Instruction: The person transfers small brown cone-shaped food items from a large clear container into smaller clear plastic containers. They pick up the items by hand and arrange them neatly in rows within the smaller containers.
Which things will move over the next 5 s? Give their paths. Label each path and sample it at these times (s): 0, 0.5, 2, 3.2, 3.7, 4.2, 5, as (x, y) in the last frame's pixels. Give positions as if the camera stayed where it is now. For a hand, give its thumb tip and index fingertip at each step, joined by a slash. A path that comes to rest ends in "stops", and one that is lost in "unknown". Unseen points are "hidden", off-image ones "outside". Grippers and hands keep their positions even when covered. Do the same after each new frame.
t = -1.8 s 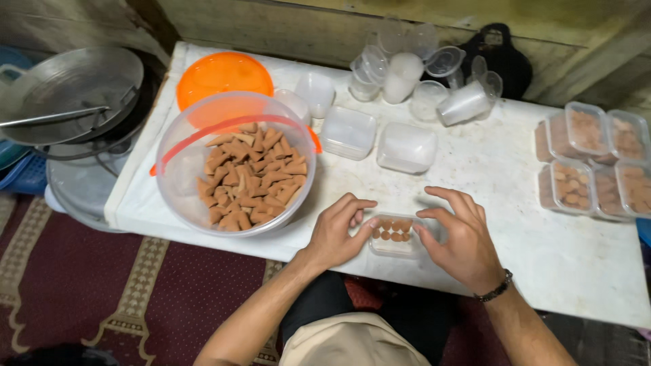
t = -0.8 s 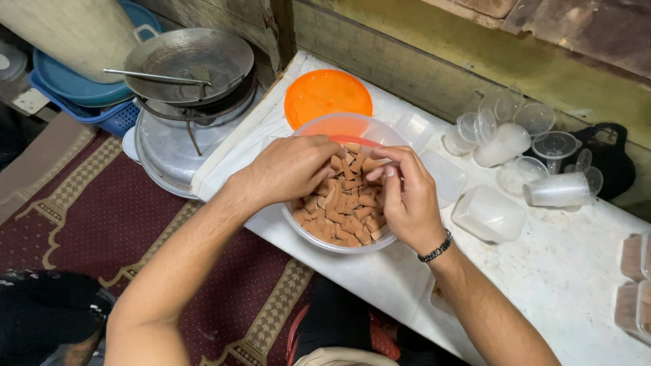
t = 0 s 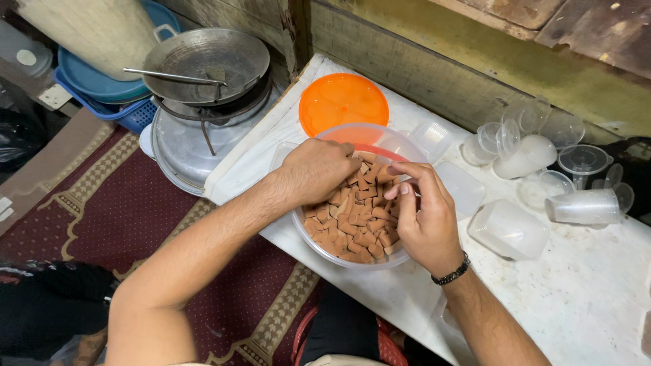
small brown cone: hidden hidden hidden hidden hidden (508, 327) (467, 321)
left hand: (340, 174)/(347, 170) (364, 197)/(369, 181) (350, 185)/(347, 177) (357, 184)/(351, 170) (448, 271)/(447, 258) (500, 328)/(504, 318) (461, 292)/(470, 284)
right hand: (410, 184)/(394, 166) (410, 183)/(395, 168) (448, 224)/(453, 210) (450, 230)/(455, 216) (484, 292)/(501, 277) (513, 339)/(521, 325) (466, 323)/(466, 319)

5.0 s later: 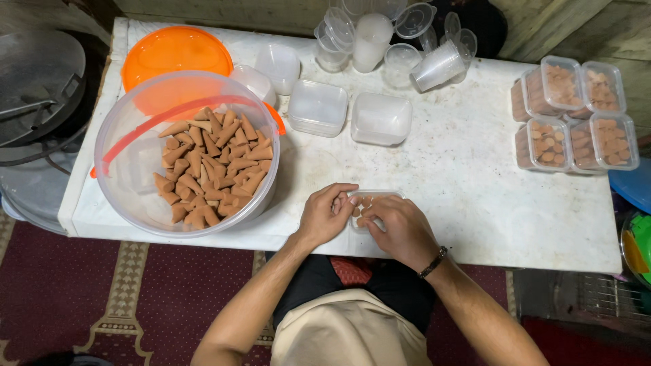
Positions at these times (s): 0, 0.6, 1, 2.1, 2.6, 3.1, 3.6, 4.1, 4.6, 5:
small brown cone: hidden hidden hidden hidden hidden hidden hidden hidden (396, 212) (383, 227)
left hand: (353, 198)/(358, 187) (352, 198)/(357, 188) (352, 198)/(357, 188) (124, 173)/(138, 153) (171, 138)/(182, 140) (187, 140)/(190, 147) (182, 138)/(188, 149) (238, 175)/(230, 165) (392, 219)/(392, 209) (351, 194)/(352, 180)
right hand: (364, 222)/(363, 219) (360, 224)/(361, 229) (369, 218)/(367, 219) (215, 157)/(198, 154) (201, 142)/(186, 131) (203, 144)/(190, 131) (201, 144)/(189, 132) (278, 160)/(277, 150) (399, 215)/(414, 216) (389, 230)/(384, 223)

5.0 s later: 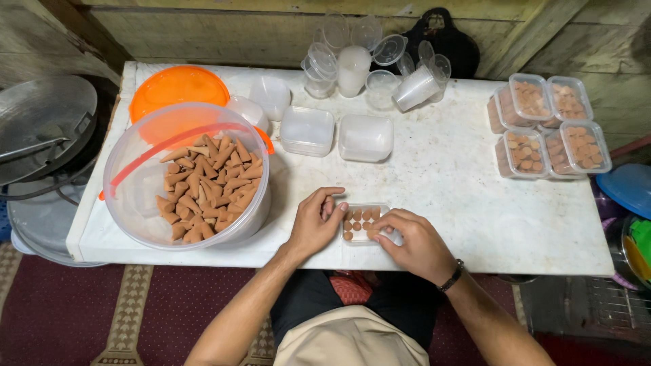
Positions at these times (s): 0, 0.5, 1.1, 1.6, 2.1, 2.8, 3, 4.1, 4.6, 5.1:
small brown cone: (372, 233) (361, 236) stops
left hand: (343, 205)/(343, 192) (343, 209)/(343, 195) (344, 210)/(344, 197) (345, 210)/(345, 198) (345, 210)/(345, 198) (344, 210)/(344, 198) (343, 209)/(343, 197) (164, 181)/(168, 173) (183, 165)/(186, 166) (178, 162)/(184, 164)
right hand: (379, 236)/(374, 230) (366, 239)/(366, 238) (364, 237)/(364, 240) (372, 235)/(371, 235) (368, 236)/(368, 239) (371, 235)/(371, 236) (374, 234)/(372, 232) (208, 155)/(188, 148) (212, 146)/(190, 131) (212, 146)/(191, 132)

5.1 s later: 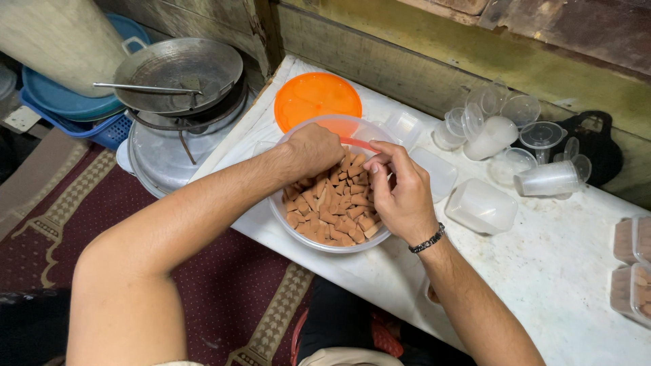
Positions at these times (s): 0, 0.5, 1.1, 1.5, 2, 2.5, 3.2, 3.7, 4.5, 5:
small brown cone: hidden hidden (533, 289) (498, 304) (466, 307) (458, 305) stops
left hand: (318, 157)/(320, 159) (392, 202)/(379, 187) (521, 290)/(516, 276) (461, 269)/(468, 259) (447, 267)/(451, 257) stops
right hand: (380, 163)/(371, 145) (422, 205)/(424, 194) (519, 291)/(536, 294) (506, 313)/(503, 303) (468, 308)/(465, 306) (459, 305)/(456, 310) (461, 306)/(458, 309) (466, 308)/(460, 305) (461, 305)/(459, 309) (460, 306)/(461, 310)

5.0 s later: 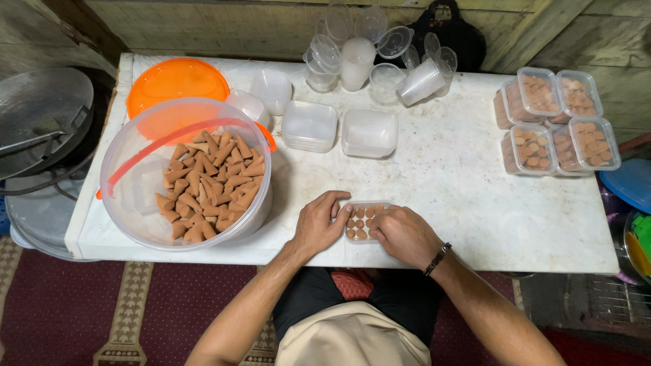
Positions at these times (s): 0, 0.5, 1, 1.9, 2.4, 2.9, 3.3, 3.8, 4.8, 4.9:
left hand: (348, 206)/(349, 197) (348, 206)/(349, 197) (348, 206)/(349, 197) (348, 207)/(349, 198) (348, 207)/(348, 198) (348, 206)/(350, 198) (347, 206)/(350, 198) (347, 226)/(349, 208) (213, 166)/(211, 157) (215, 163)/(214, 156)
right hand: (376, 233)/(379, 237) (375, 234)/(380, 238) (381, 236)/(384, 237) (376, 233)/(379, 237) (380, 235)/(379, 240) (383, 235)/(383, 241) (384, 231)/(382, 240) (374, 201)/(365, 208) (221, 147)/(199, 152) (221, 148)/(200, 154)

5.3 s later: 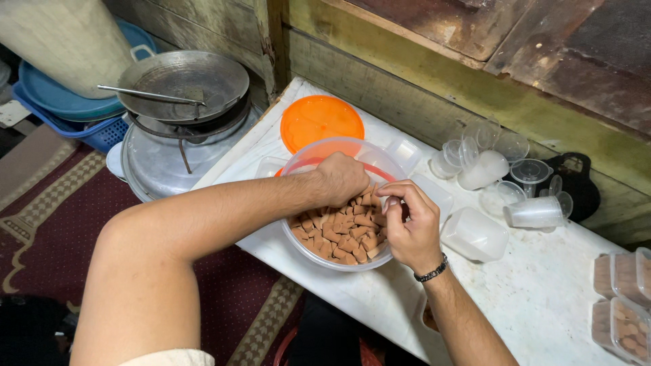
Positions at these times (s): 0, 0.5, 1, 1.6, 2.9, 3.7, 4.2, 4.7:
small brown cone: hidden hidden (517, 299) (472, 338) (458, 337) (470, 338) hidden hidden
left hand: (344, 191)/(344, 188) (345, 196)/(340, 187) (501, 299)/(489, 284) (450, 286)/(459, 279) (449, 290)/(454, 286) (456, 298)/(461, 286) (427, 275)/(433, 257) (339, 195)/(342, 187)
right hand: (396, 198)/(379, 196) (393, 215)/(391, 206) (505, 297)/(508, 289) (478, 343)/(475, 339) (463, 341)/(462, 343) (482, 332)/(479, 322) (425, 247)/(427, 232) (377, 201)/(368, 190)

